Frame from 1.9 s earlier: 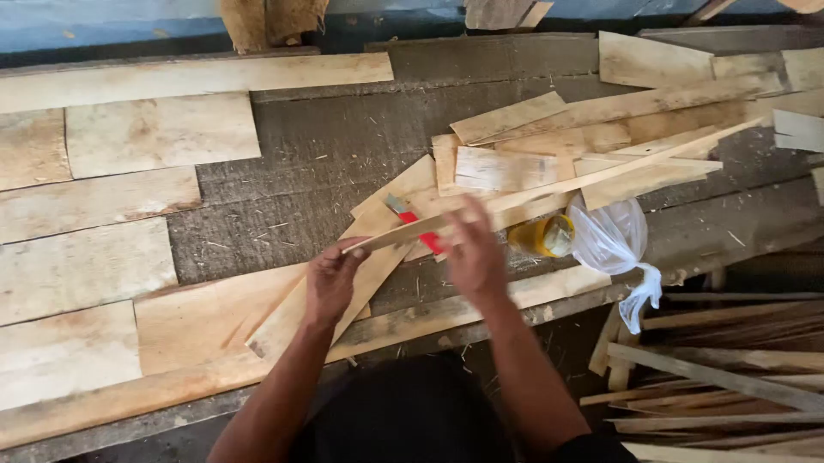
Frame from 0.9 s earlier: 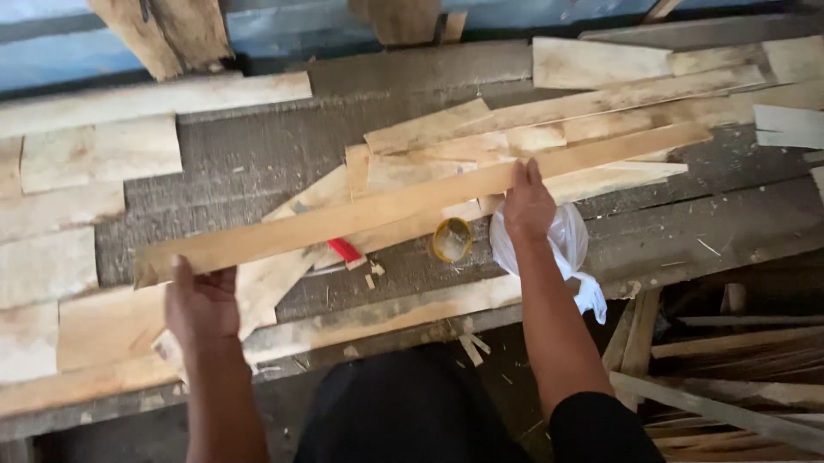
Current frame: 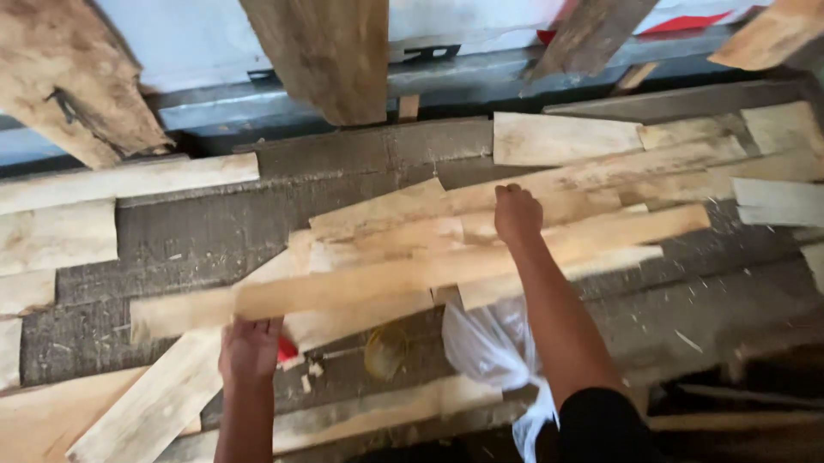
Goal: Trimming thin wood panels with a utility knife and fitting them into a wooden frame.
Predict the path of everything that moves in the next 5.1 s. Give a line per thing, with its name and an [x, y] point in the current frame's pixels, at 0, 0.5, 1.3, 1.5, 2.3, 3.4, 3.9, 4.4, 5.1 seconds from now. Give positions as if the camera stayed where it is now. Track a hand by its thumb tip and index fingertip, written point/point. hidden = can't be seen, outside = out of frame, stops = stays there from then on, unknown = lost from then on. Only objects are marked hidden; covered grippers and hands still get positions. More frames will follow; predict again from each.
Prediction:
long thin wood strip: [431, 271] [459, 269] [447, 263] [431, 266] [233, 260] [365, 228] [396, 204] [458, 157] [480, 180]
wide rectangular wood panel: [564, 139] [568, 130] [571, 118] [575, 125] [641, 331] stops
left hand: [232, 315]/[246, 299] [262, 317]/[266, 306] [253, 311]/[266, 298] [246, 311]/[259, 295] [175, 263]/[199, 255] [148, 338]/[162, 328] [227, 315]/[233, 311] [261, 265]/[250, 252] [244, 261]/[231, 243]
right hand: [502, 204]/[501, 198] [505, 135]/[501, 102] [501, 117]/[508, 115] [501, 137]/[507, 138] [501, 246]/[501, 237] [493, 226]/[489, 207] unknown

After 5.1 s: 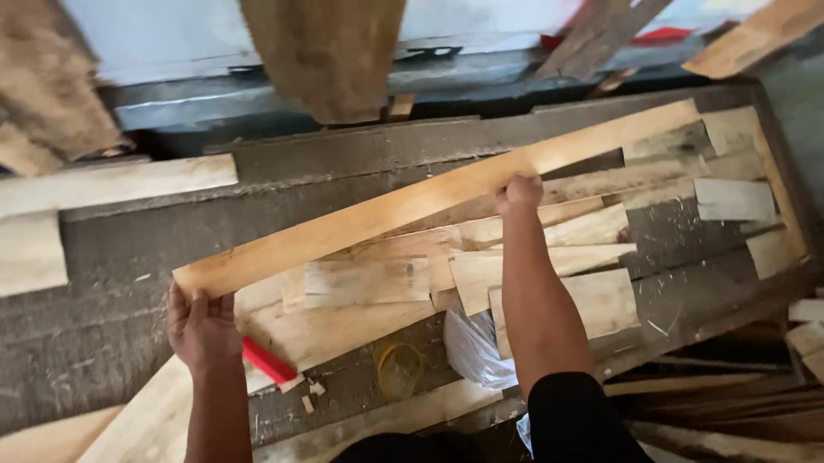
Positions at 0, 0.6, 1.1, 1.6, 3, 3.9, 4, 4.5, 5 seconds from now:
long thin wood strip: [457, 186] [537, 134] [569, 121] [561, 116] [527, 147] stops
short narrow wood strip: [346, 206] [346, 206] [346, 206] [346, 206] [346, 206] [330, 205] stops
left hand: [199, 293]/[180, 273] [352, 216]/[343, 199] [366, 242]/[356, 227] [325, 319]/[321, 309] [317, 297]/[299, 286] [249, 248]/[237, 231] [250, 240]/[237, 223] [253, 238]/[244, 222] [255, 238]/[249, 221]
right hand: [512, 170]/[520, 161] [499, 165]/[521, 156] [525, 147]/[544, 141] [523, 143]/[548, 135] [514, 181]/[526, 177] [393, 206]/[405, 185] [391, 205]/[402, 183] [392, 204]/[396, 183] [395, 196]/[402, 193]

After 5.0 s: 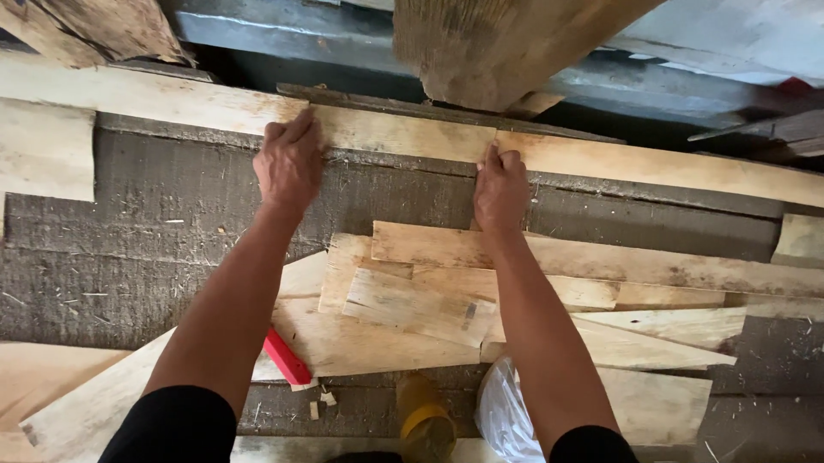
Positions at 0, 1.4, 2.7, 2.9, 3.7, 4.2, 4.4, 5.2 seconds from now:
long thin wood strip: [689, 170] [689, 170] [689, 170] [735, 150] [726, 157] [723, 155] [718, 161] [673, 167]
right hand: [486, 157]/[495, 156] [499, 153]/[503, 138] [633, 134]/[694, 132] [633, 140]/[685, 141] [625, 150]/[681, 145] [611, 151]/[652, 134] [529, 156]/[548, 133] [482, 159]/[499, 128]

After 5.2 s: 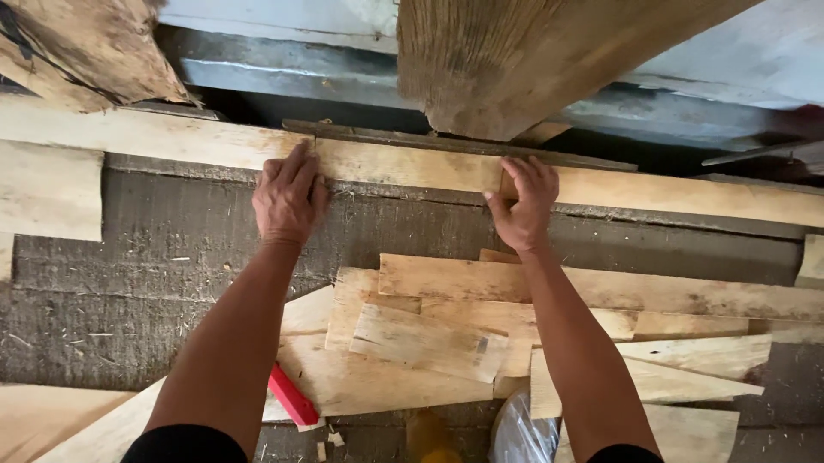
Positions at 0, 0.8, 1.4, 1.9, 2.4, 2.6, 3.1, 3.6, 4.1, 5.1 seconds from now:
long thin wood strip: [689, 197] [670, 195] [670, 195] [670, 195] [670, 195] [670, 195] [670, 195] [670, 195] [686, 195] [680, 194]
short narrow wood strip: [408, 166] [415, 173] [427, 164] [424, 180] [428, 164] [430, 166] [422, 165] [415, 166] stops
right hand: [488, 191]/[503, 160] [516, 188]/[514, 178] [506, 188]/[517, 176] [503, 192]/[510, 189] [506, 194]/[510, 188] [507, 190]/[519, 180] [500, 189]/[508, 179] [481, 196]/[503, 175] [497, 198]/[512, 164] [502, 200]/[505, 159]

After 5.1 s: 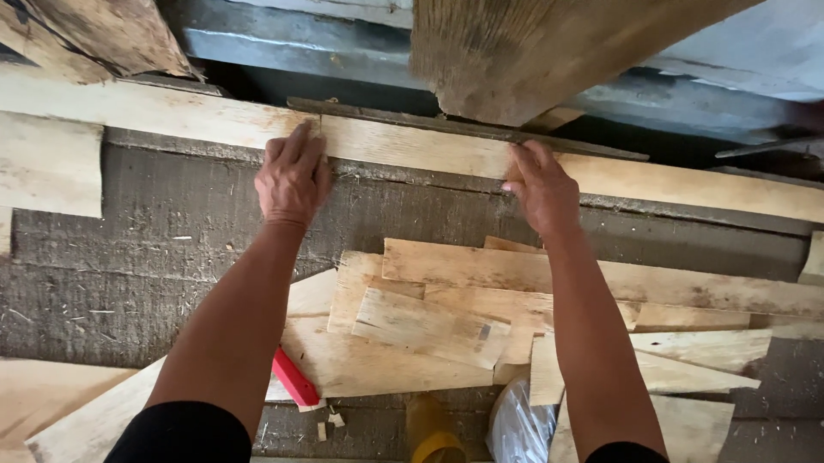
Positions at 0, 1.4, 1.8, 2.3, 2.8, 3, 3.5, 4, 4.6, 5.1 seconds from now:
long thin wood strip: [693, 188] [716, 185] [717, 188] [742, 191] [742, 191] [742, 191] [751, 183] [756, 185] [734, 329] hidden
left hand: [320, 157]/[321, 143] [323, 156]/[322, 140] [325, 156]/[320, 135] [326, 159]/[316, 126] [348, 153]/[324, 126] [354, 151]/[328, 122] [357, 151]/[335, 128] [353, 147]/[339, 131] [350, 157]/[330, 130] [498, 456]/outside
right hand: [507, 187]/[513, 145] [508, 181]/[522, 155] [508, 183]/[523, 156] [533, 224]/[543, 209] [566, 234]/[580, 211] [594, 196]/[610, 160] [599, 186]/[606, 147] [617, 181]/[622, 150] [519, 302]/[534, 286] outside

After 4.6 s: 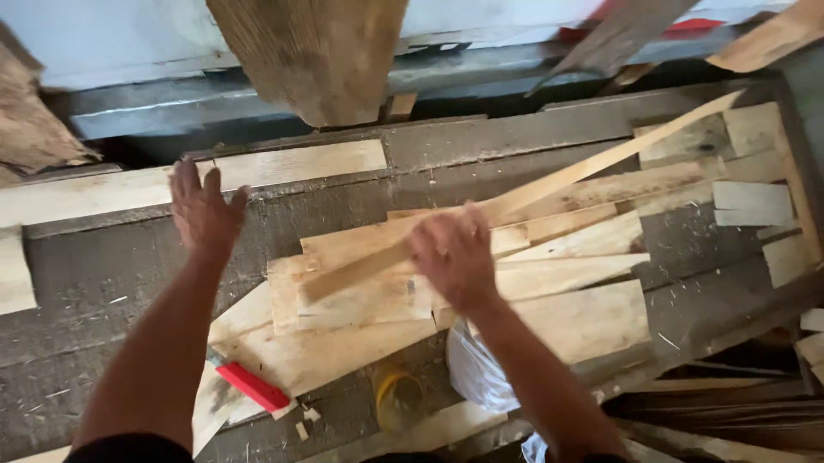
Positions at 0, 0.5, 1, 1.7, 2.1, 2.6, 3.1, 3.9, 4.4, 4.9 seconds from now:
long thin wood strip: [515, 201] outside outside outside outside hidden outside outside outside outside
red utility knife: [249, 383] [249, 383] [249, 383] [249, 383] [249, 383] [249, 383] [249, 383] [249, 383] [258, 374] [267, 343]
left hand: [249, 196]/[223, 179] [411, 365]/[473, 385] outside outside outside outside outside outside outside outside
right hand: [411, 257]/[410, 236] outside outside outside outside outside unknown

